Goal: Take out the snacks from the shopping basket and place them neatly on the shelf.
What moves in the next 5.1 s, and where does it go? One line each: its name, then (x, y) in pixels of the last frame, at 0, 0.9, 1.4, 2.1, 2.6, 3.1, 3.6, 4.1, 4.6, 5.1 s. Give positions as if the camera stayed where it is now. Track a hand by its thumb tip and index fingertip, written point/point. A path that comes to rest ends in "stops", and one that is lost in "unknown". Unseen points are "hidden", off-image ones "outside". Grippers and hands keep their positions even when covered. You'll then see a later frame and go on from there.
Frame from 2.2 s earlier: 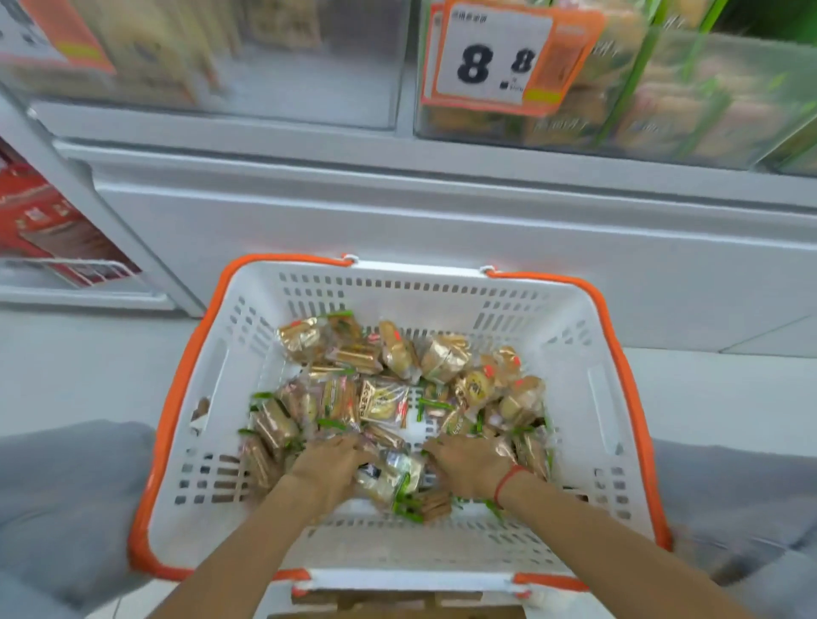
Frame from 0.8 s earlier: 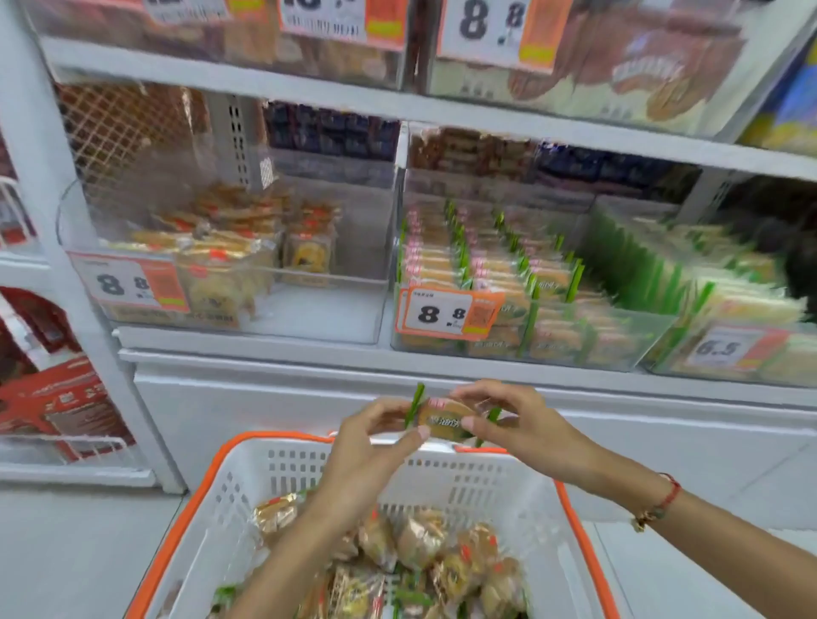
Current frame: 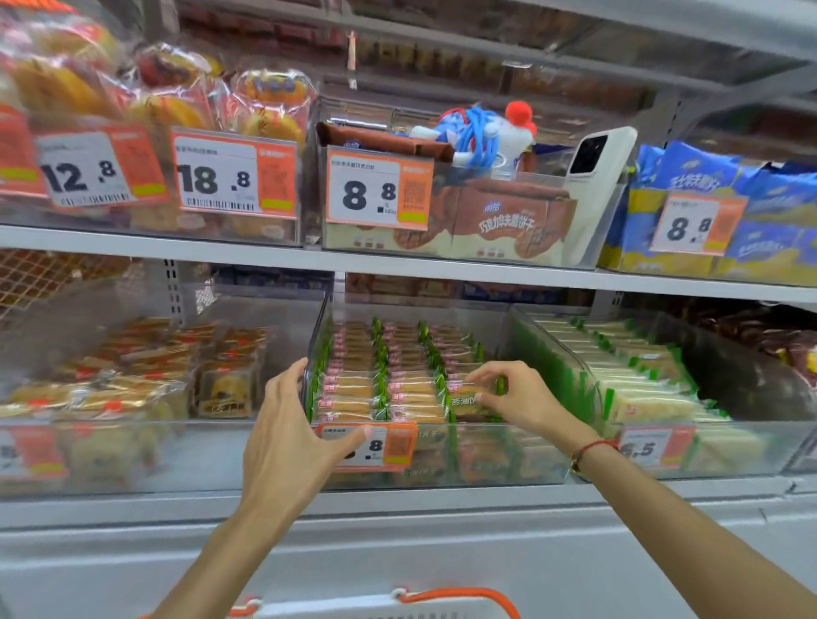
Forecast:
green-edged biscuit packet: hidden hidden hidden outside outside (420, 476) (473, 395) (469, 404) stops
left hand: (371, 425)/(306, 353) (363, 434)/(307, 356) outside outside outside (372, 475)/(346, 436) (379, 424)/(305, 350) (378, 423)/(305, 352) (368, 485)/(327, 423) outside
right hand: (472, 397)/(462, 384) (474, 409)/(457, 395) outside outside outside (427, 481)/(418, 454) (477, 398)/(468, 384) (473, 407)/(449, 398) (452, 510)/(447, 490) outside

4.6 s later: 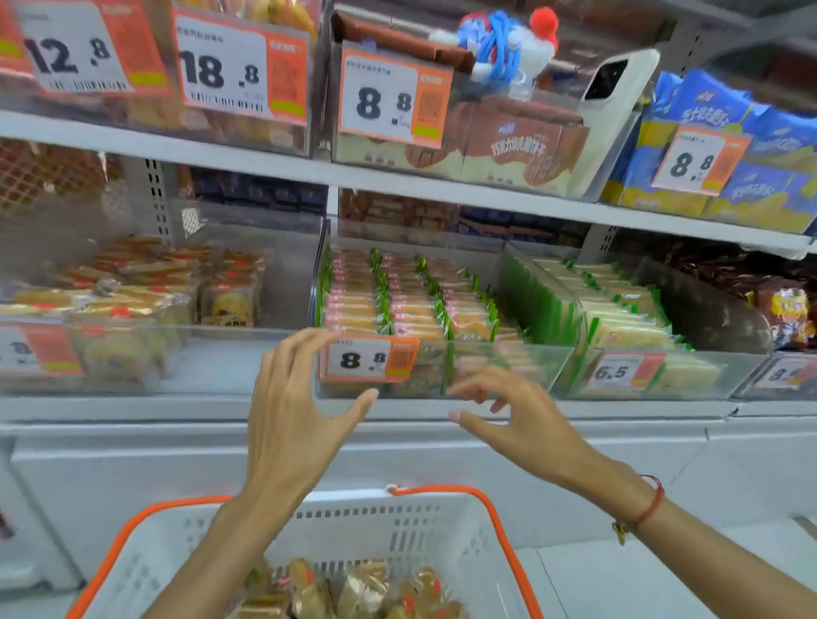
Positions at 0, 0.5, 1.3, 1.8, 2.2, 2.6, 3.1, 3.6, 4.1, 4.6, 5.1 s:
green-edged biscuit packet: hidden hidden (361, 609) (396, 452) (431, 389) (487, 320) (502, 302) (474, 338) stops
left hand: (375, 390)/(337, 334) outside/(294, 590) outside/(324, 560) (410, 467)/(398, 453) (438, 386)/(443, 375) (457, 347)/(450, 332) (478, 302)/(475, 290) (461, 324)/(464, 320) (439, 361)/(447, 341) outside outside
right hand: (451, 413)/(446, 397) outside (374, 617)/(374, 616) (407, 406)/(402, 426) (435, 388)/(436, 365) (485, 332)/(479, 312) (514, 298)/(509, 293) (486, 332)/(481, 326) (498, 368)/(494, 355) outside outside

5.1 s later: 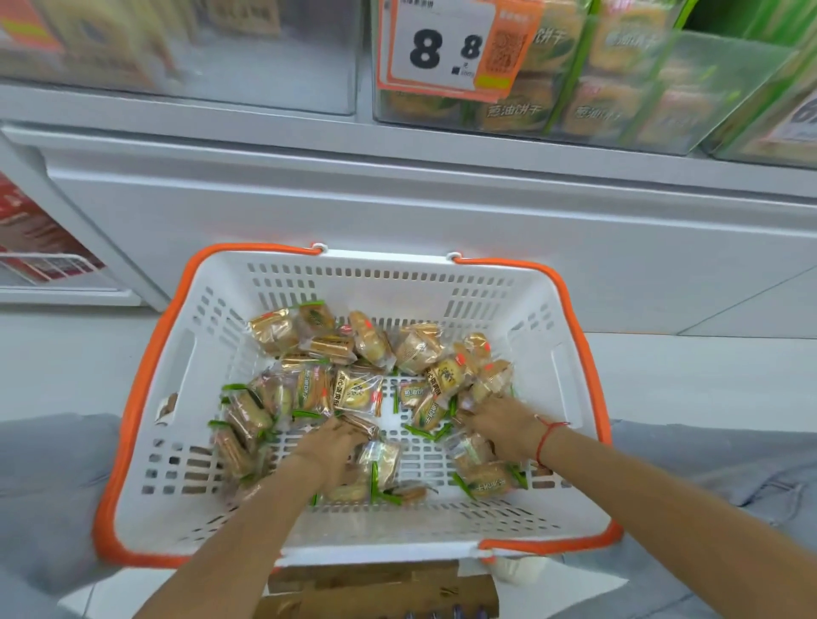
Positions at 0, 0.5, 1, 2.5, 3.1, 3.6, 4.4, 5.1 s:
green-edged biscuit packet: (470, 448) (478, 430) (503, 243) (642, 28) (634, 41) stops
gold egg-yolk pastry packet: (331, 448) (331, 448) (331, 448) (331, 448) (331, 448) (331, 448) (424, 341) (391, 217)
left hand: (355, 466)/(367, 434) (377, 424)/(389, 419) (494, 256)/(497, 233) (600, 94)/(615, 6) (426, 271)/(438, 242) (339, 450)/(364, 407) (433, 386)/(414, 304) (378, 212)/(387, 217)
right hand: (488, 443)/(466, 419) (491, 421)/(471, 404) (525, 228)/(503, 199) (659, 60)/(640, 18) (503, 283)/(486, 270) (469, 442)/(439, 415) (422, 321)/(428, 329) (394, 227)/(398, 175)

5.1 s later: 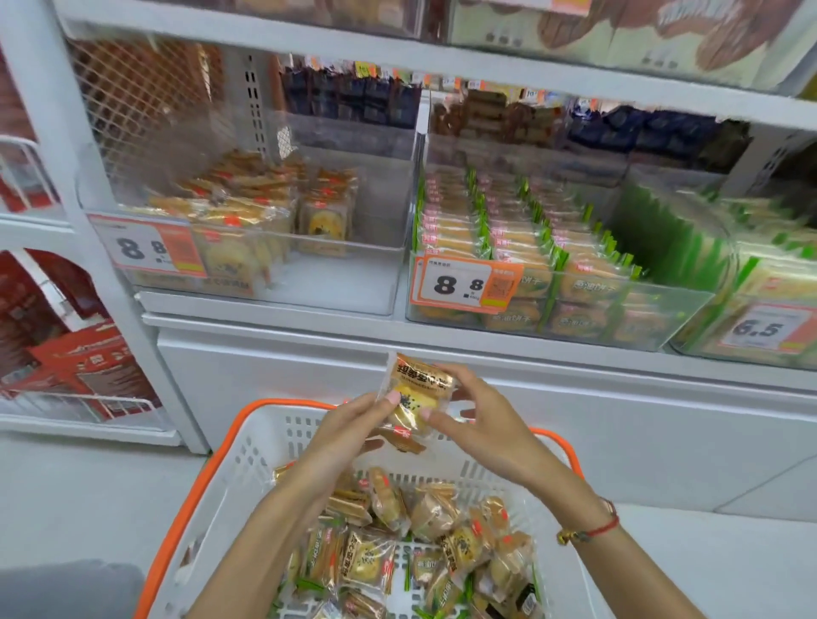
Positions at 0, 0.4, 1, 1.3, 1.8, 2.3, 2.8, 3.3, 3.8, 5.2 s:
gold egg-yolk pastry packet: (415, 398) (372, 310) (305, 160) (323, 220) (318, 234) stops
gold egg-yolk pastry packet: hidden hidden hidden hidden hidden hidden hidden hidden outside (298, 173)
left hand: (405, 395)/(411, 395) (372, 331)/(349, 274) (220, 206)/(218, 199) (236, 241)/(224, 206) (236, 250)/(223, 207) (244, 259)/(227, 219) (287, 493)/(302, 482) (277, 585)/(290, 559) (270, 588)/(286, 567) (257, 225)/(224, 178)
right hand: (416, 404)/(421, 364) (390, 330)/(419, 288) (311, 175)/(331, 145) (331, 218)/(346, 200) (308, 218)/(311, 202) (299, 229)/(291, 198) (366, 509)/(364, 507) outside/(377, 563) outside/(393, 613) (299, 158)/(314, 149)

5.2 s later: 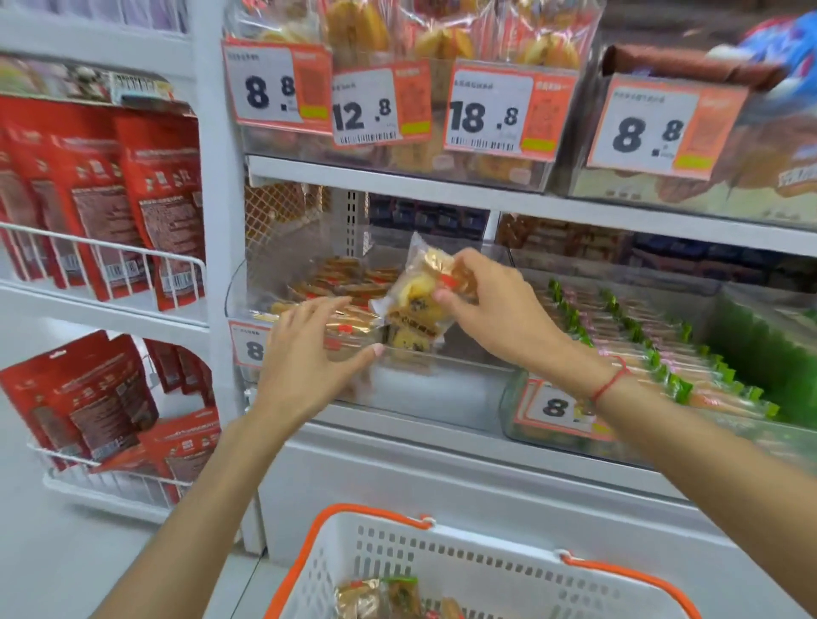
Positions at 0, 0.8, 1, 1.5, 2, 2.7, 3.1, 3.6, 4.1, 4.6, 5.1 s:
gold egg-yolk pastry packet: (419, 296) (406, 346) (405, 348) (413, 364) (413, 364) (413, 364) (413, 364) (413, 364) (413, 364) hidden hidden
gold egg-yolk pastry packet: outside outside outside outside outside outside (417, 573) (446, 372) (415, 330) (405, 358) (406, 377)
left hand: (382, 343)/(352, 298) (376, 354)/(353, 331) (374, 356)/(352, 329) (384, 422)/(385, 418) outside (451, 597)/outside (419, 562)/(414, 567) (438, 385)/(444, 347) (410, 324)/(405, 303) (390, 322)/(392, 315) (366, 451)/(369, 456)
right hand: (431, 288)/(442, 280) (407, 336)/(407, 317) (407, 341)/(406, 325) (459, 460)/(451, 443) outside/(465, 616) outside/(457, 606) (491, 559)/(479, 524) (435, 408)/(445, 361) (426, 321)/(425, 308) (419, 345)/(415, 332) (461, 488)/(450, 481)

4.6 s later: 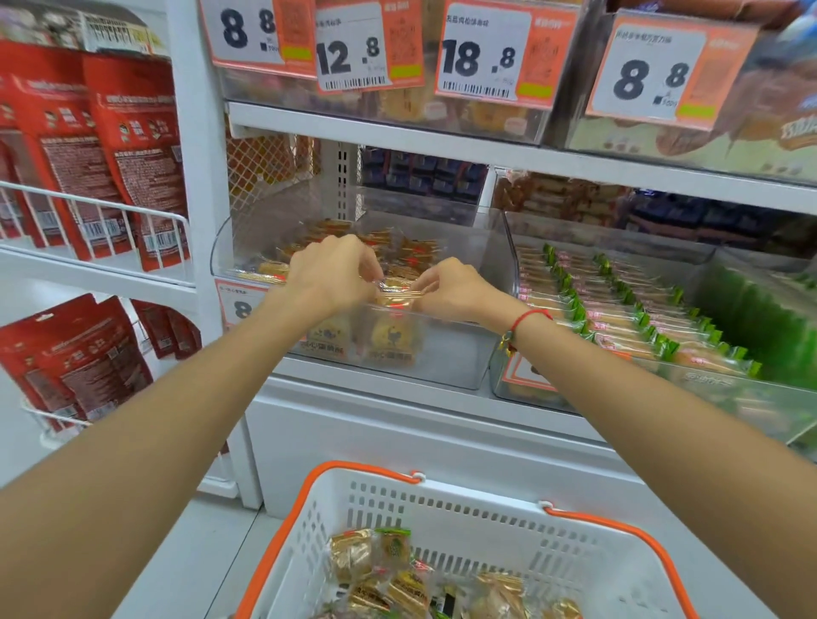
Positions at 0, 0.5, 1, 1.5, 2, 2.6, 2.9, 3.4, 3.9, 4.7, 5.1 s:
gold egg-yolk pastry packet: (396, 319) (396, 336) (396, 336) (396, 336) (396, 336) (396, 336) (396, 336) (396, 336) (396, 336) hidden hidden
gold egg-yolk pastry packet: (351, 554) (351, 554) (351, 554) (352, 575) (401, 531) (441, 392) (436, 256) (402, 290) (393, 301) (404, 325) (384, 328)
left hand: (381, 282)/(383, 276) (357, 410)/(359, 414) (338, 584)/(360, 525) (335, 572)/(350, 560) (396, 506)/(400, 504) (423, 365)/(432, 353) (432, 252)/(442, 225) (402, 289)/(416, 277) (385, 281)/(403, 264) (402, 299)/(413, 286) (364, 293)/(392, 280)
right hand: (411, 306)/(406, 294) (450, 443)/(439, 437) (435, 589)/(418, 547) (411, 591)/(391, 550) (416, 482)/(408, 514) (451, 380)/(479, 389) (441, 271)/(457, 233) (409, 295)/(412, 309) (414, 292)/(408, 294) (406, 304)/(406, 306) (397, 313)/(396, 305)

